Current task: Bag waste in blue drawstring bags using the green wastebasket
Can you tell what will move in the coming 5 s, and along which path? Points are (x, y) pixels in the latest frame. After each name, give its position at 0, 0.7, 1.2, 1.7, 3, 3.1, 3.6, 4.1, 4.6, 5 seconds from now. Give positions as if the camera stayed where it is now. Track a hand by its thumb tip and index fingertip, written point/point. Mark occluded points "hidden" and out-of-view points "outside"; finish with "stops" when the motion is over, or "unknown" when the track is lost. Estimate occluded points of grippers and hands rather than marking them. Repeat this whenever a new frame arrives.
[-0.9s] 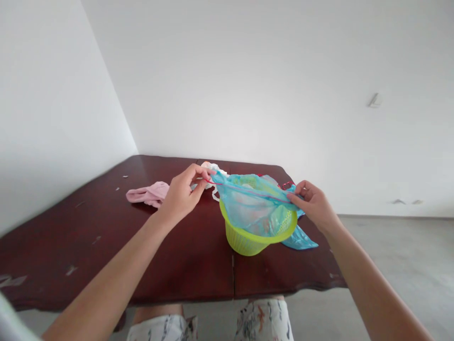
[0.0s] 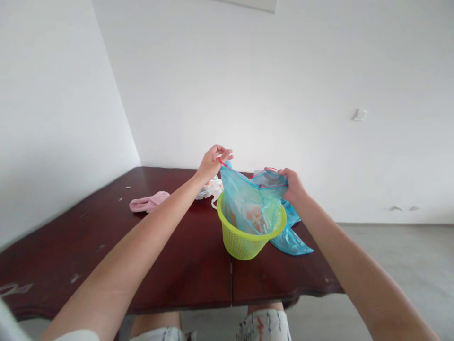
filled blue drawstring bag: (251, 201) (249, 199) (257, 206) (262, 217) (258, 212) (258, 213) (247, 211) (245, 205) (255, 221) (261, 229)
left hand: (232, 148)/(225, 155) (220, 148)/(208, 152) (262, 136)/(268, 130) (295, 200)/(302, 162) (264, 154)/(262, 182) (264, 152)/(260, 181) (265, 159)/(264, 178) (256, 166)/(254, 184) (260, 200)/(268, 197) (263, 213)/(274, 210)
right hand: (277, 172)/(270, 173) (307, 166)/(311, 162) (289, 167)/(297, 161) (292, 174)/(287, 168) (298, 180)/(297, 186) (298, 186)/(295, 193) (254, 207)/(249, 213) (245, 207)/(240, 216) (265, 188)/(260, 190) (268, 188)/(259, 203)

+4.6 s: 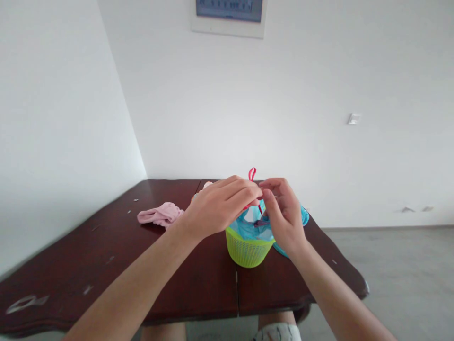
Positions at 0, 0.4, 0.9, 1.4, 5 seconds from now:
filled blue drawstring bag: (252, 221) (257, 228) (262, 227) (257, 221) (256, 185)
pink towel: (162, 215) (162, 215) (162, 215) (162, 215) (173, 255)
left hand: (255, 202)/(263, 199) (258, 213)/(268, 211) (261, 219)/(261, 225) (251, 258)/(250, 264) (176, 270)/(182, 253)
right hand: (260, 191)/(256, 194) (261, 190)/(256, 206) (263, 191)/(262, 203) (270, 186)/(274, 195) (245, 334)/(237, 308)

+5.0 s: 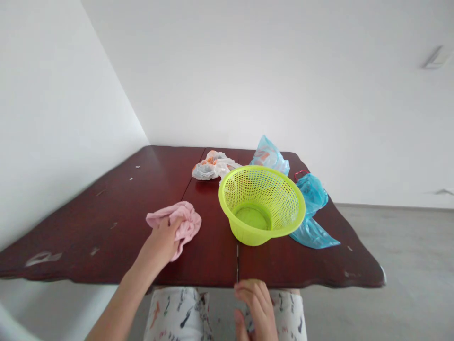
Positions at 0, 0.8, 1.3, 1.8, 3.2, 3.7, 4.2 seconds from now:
pink towel: (176, 224) (252, 303) (248, 261) (244, 219) hidden (160, 195) (144, 209)
green plastic wastebasket: (260, 205) (260, 205) (260, 205) (251, 210) (242, 211) (248, 216) (248, 216)
left hand: (178, 240)/(184, 224) (207, 306)/(215, 281) (244, 226)/(234, 191) (232, 229)/(218, 198) (228, 237)/(212, 205) (198, 227)/(148, 190) (136, 217)/(138, 201)
right hand: (243, 313)/(235, 293) (235, 307)/(236, 274) unknown

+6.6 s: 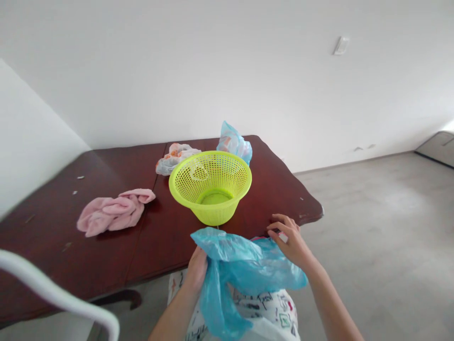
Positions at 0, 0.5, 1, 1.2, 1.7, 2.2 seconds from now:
empty blue drawstring bag: (237, 233) (198, 291) (252, 285) (255, 295) (214, 302) (211, 304)
right hand: (270, 234)/(267, 229) (259, 285)/(254, 271) (272, 256)/(269, 239) (216, 330)/(218, 315) (236, 254)/(235, 242) (247, 242)/(263, 247)

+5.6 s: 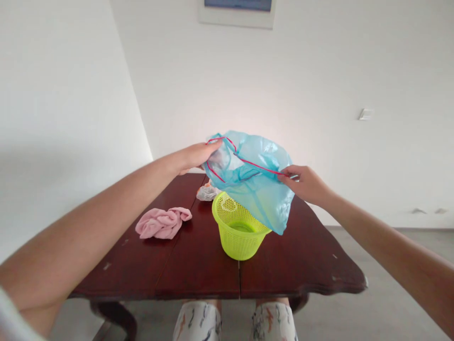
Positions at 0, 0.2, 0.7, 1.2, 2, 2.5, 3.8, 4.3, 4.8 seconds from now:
empty blue drawstring bag: (254, 177) (253, 191) (253, 150) (251, 159) (249, 207) (258, 198) (247, 202) (249, 206) (250, 209)
left hand: (224, 144)/(225, 156) (231, 146)/(230, 157) (224, 100)/(230, 101) (241, 112)/(242, 102) (206, 197)/(210, 181) (222, 161)/(209, 183) (211, 192)/(212, 190) unknown
right hand: (277, 175)/(279, 180) (275, 171)/(277, 175) (284, 141)/(279, 143) (242, 186)/(252, 197) (306, 176)/(316, 192) (317, 172)/(313, 172) (273, 199)/(279, 197) (288, 198)/(285, 202) (279, 198)/(277, 202)

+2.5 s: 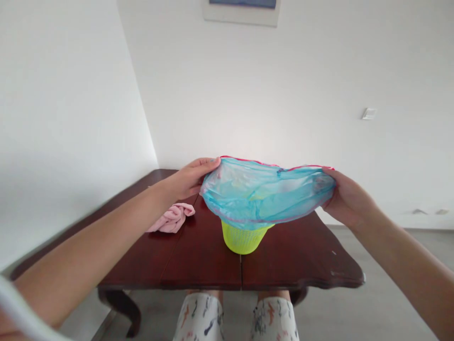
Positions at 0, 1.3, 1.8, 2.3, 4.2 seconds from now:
empty blue drawstring bag: (261, 193) (249, 198) (251, 201) (253, 204) (248, 204)
left hand: (227, 156)/(215, 178) (215, 187)/(216, 186) unknown
right hand: (319, 169)/(315, 169) (275, 196)/(280, 193) (290, 194)/(287, 198) (282, 193)/(279, 198) (272, 195)/(269, 195)

